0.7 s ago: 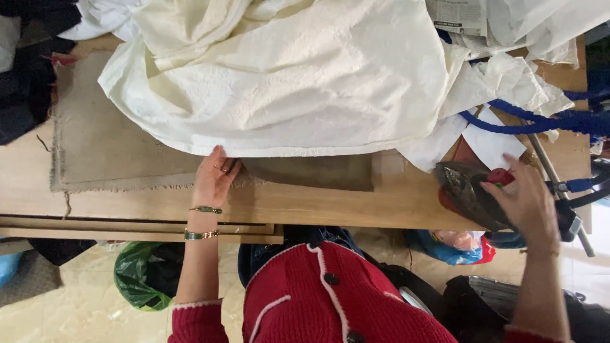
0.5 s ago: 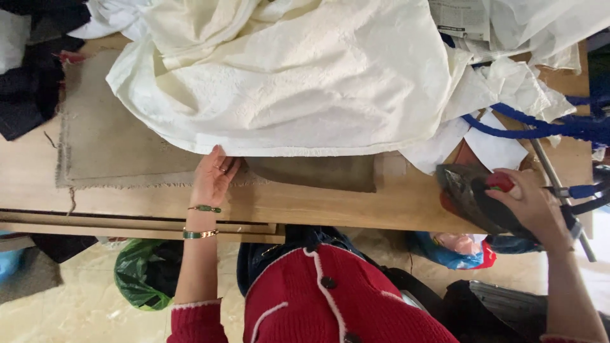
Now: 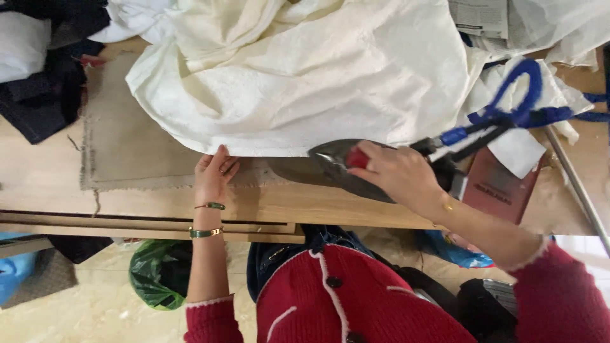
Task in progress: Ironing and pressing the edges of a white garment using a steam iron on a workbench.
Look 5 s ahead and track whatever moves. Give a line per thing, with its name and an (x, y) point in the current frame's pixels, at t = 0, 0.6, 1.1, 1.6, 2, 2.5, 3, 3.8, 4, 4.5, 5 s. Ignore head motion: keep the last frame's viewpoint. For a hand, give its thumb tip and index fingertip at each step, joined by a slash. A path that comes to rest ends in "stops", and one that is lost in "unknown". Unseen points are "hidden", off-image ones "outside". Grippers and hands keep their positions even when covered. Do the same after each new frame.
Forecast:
steam iron with red handle: (379, 171) (366, 166) (353, 163) (371, 162) (433, 171) (525, 204) (532, 207) stops
cream-white garment: (305, 80) (308, 78) (307, 71) (310, 66) (309, 69) (307, 72) (276, 68) (286, 74) (290, 76) (289, 81) (298, 77)
left hand: (226, 149)/(227, 153) (225, 148)/(226, 153) (226, 148)/(229, 152) (226, 146)/(230, 151) (225, 145)/(228, 154) (246, 139)/(251, 145) (100, 167)/(104, 152) (218, 143)/(216, 143) (231, 146)/(237, 143) (240, 137)/(241, 139) (244, 129)/(245, 133)
right hand: (343, 173)/(357, 154) (346, 171)/(359, 152) (317, 169)/(335, 155) (349, 162)/(366, 149) (429, 165)/(435, 152) (526, 183)/(528, 183) (467, 154)/(472, 144) (443, 126)/(440, 122) (449, 124)/(432, 129) (409, 141)/(416, 132) (377, 169)/(385, 139)

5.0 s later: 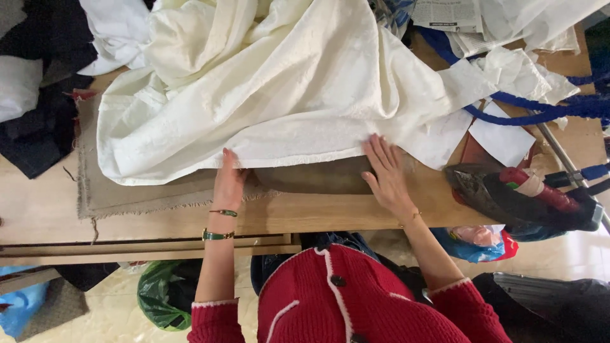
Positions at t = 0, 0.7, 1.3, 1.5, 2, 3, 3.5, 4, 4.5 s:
steam iron with red handle: (519, 196) (509, 192) (317, 172) (297, 172) (322, 168) (349, 168) (387, 170) (491, 193) (516, 194)
cream-white garment: (274, 91) (266, 94) (245, 92) (250, 92) (250, 91) (255, 90) (264, 93) (270, 93) (247, 91)
left hand: (226, 147)/(230, 149) (219, 160)/(234, 161) (198, 164)/(200, 183) (200, 162)/(201, 180) (200, 165)/(198, 180) (202, 165)/(201, 179) (201, 166)/(203, 177) (239, 163)/(244, 170) (103, 167)/(113, 152)
right hand: (362, 172)/(368, 142) (495, 186)/(494, 162) (283, 178)/(296, 159) (264, 178)/(281, 162) (292, 180)/(314, 162) (323, 176)/(344, 162) (373, 170)/(389, 155) (487, 166)/(496, 167) (502, 151)/(504, 141)

